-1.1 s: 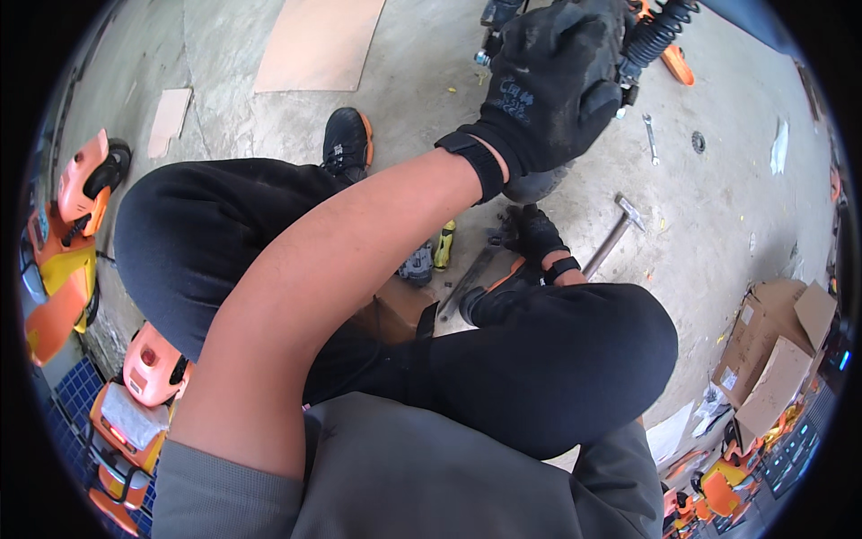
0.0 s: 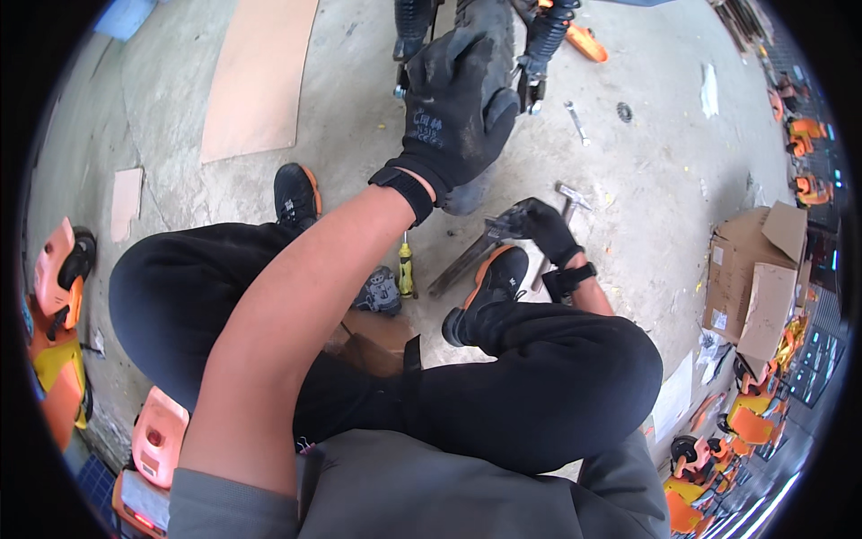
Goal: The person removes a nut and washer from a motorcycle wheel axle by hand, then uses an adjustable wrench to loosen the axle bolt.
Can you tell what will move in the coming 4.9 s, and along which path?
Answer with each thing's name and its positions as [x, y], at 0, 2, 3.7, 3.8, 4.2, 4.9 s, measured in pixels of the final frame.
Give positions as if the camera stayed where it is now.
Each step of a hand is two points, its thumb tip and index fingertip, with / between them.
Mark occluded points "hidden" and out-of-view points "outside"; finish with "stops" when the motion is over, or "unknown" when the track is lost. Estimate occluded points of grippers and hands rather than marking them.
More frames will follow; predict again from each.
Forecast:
large adjustable wrench: [474, 252] [671, 152] [550, 254] stops
left hand: [509, 101]/[496, 47] [689, 232]/[632, 162] [540, 185]/[565, 171] [552, 176]/[567, 164] [560, 172]/[578, 158] [569, 170]/[583, 164]

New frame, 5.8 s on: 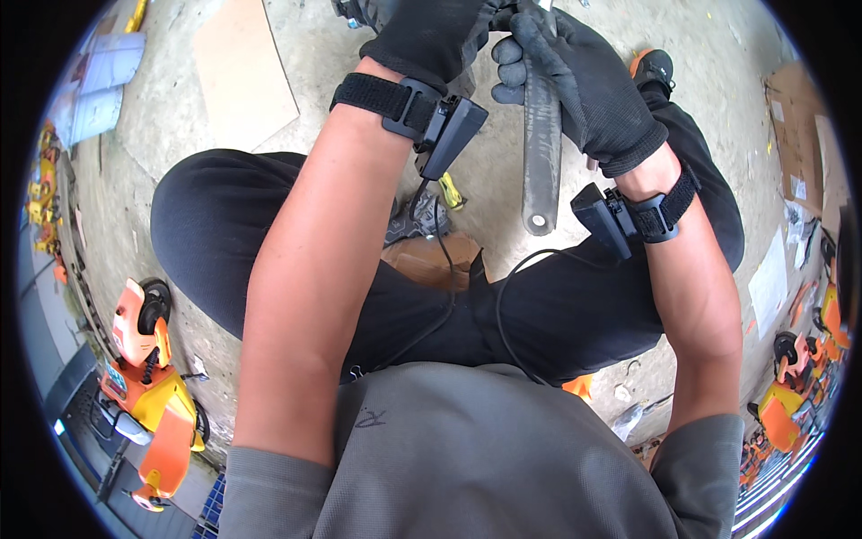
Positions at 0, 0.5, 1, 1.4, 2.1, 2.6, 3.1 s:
large adjustable wrench: [541, 92] [535, 98] [534, 68] [531, 70] [546, 66] [534, 84] [530, 82]
left hand: [516, 32]/[531, 7] [505, 38]/[513, 3] [489, 17]/outside outside [527, 30]/outside [516, 46]/[524, 15] [520, 5]/outside
right hand: [526, 17]/[495, 20] [516, 27]/[492, 36] [517, 20]/[498, 26] [514, 23]/[498, 29] [537, 15]/[512, 21] [519, 19]/[489, 8] [521, 8]/outside

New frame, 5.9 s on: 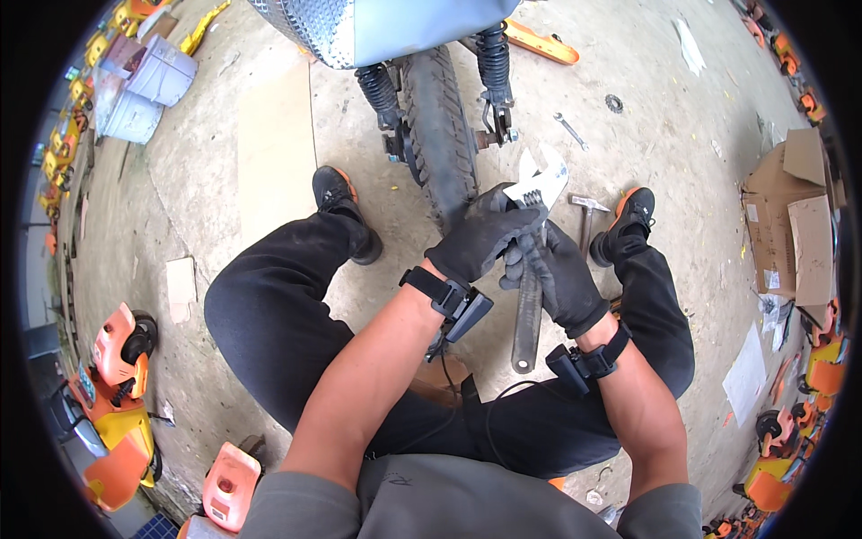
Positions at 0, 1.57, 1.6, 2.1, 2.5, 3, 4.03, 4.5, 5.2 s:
large adjustable wrench: [532, 261] [525, 261] [525, 261] [522, 260] [527, 258] [577, 219] [562, 168] [541, 178] [514, 191]
left hand: [531, 198]/[541, 208] [520, 226]/[526, 206] [522, 225]/[526, 203] [511, 205]/[520, 210] [512, 178]/[532, 190] [530, 200]/[538, 214] [440, 155]/[449, 163] stops
right hand: [523, 233]/[510, 235] [515, 238]/[502, 237] [515, 238]/[502, 237] [512, 237]/[499, 235] [518, 265]/[509, 250] [586, 264]/[579, 253] [576, 185]/[581, 193] [553, 210]/[554, 210] [499, 225]/[503, 225]

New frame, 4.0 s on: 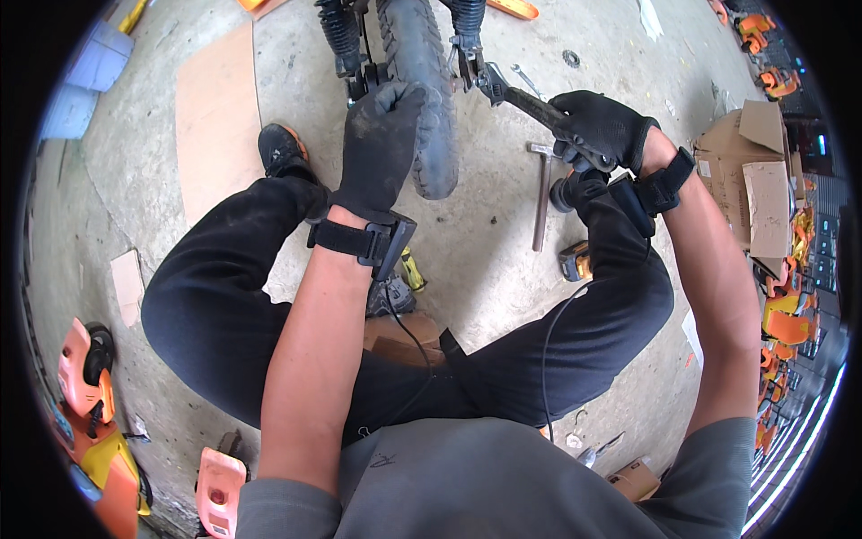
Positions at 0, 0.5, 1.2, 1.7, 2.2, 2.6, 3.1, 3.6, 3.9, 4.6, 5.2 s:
large adjustable wrench: [541, 112] [514, 123] [473, 141] [474, 162] [520, 156] [565, 134] [557, 108] [540, 58] [523, 39] [520, 50] [493, 158]
right hand: [556, 129]/[560, 136] [527, 154]/[527, 154] [458, 175]/[462, 175] [464, 194]/[463, 201] [513, 188]/[514, 194] [586, 157]/[572, 158] [574, 115]/[576, 130] [566, 56]/[572, 61] [543, 23]/[550, 21] [546, 26]/[552, 35] [499, 196]/[500, 173]

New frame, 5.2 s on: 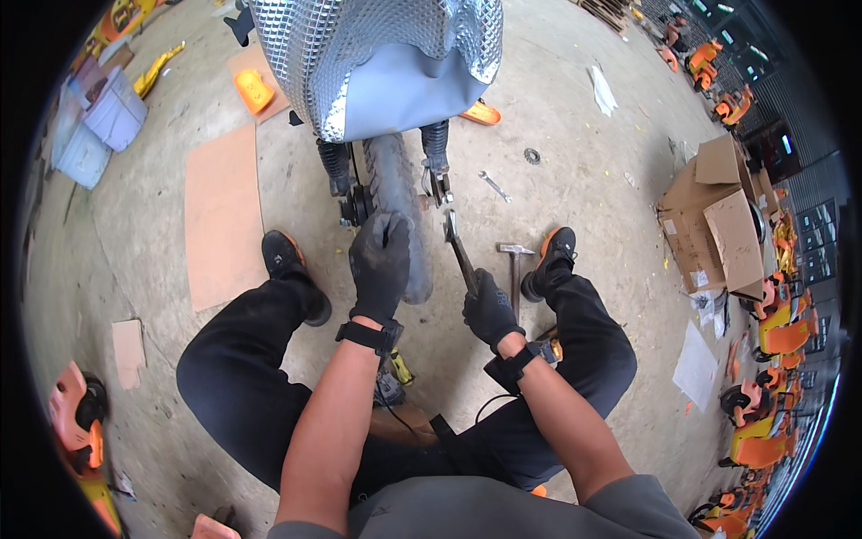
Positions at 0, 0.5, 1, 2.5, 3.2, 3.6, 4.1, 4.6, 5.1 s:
large adjustable wrench: [465, 264] [522, 247] [520, 216] [469, 249] [440, 244] [451, 283] [488, 239] [519, 230] [509, 202]
right hand: [472, 297]/[472, 277] [540, 268]/[532, 262] [549, 228]/[540, 218] [476, 303]/[479, 285] [430, 267]/[432, 273] [438, 308]/[438, 314] [479, 256]/[477, 260] [533, 240]/[534, 249] [522, 202]/[531, 212]

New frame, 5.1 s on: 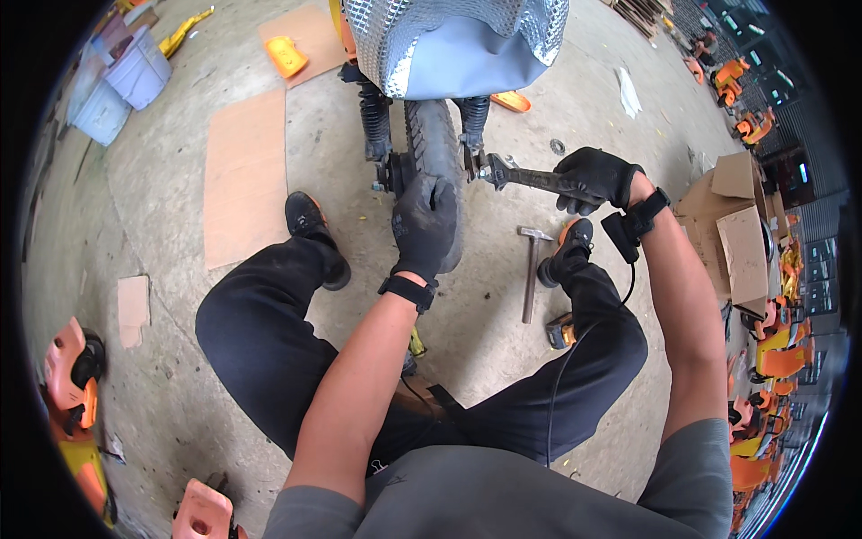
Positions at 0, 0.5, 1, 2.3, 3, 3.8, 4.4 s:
large adjustable wrench: [543, 181] [530, 153] [513, 157] [477, 193] [529, 202] [545, 173] [523, 165]
right hand: [555, 182]/[562, 193] [556, 168]/[547, 141] [531, 137]/[529, 136] [463, 215]/[464, 215] [519, 209]/[517, 202] [522, 169]/[525, 169] [497, 168]/[499, 164]

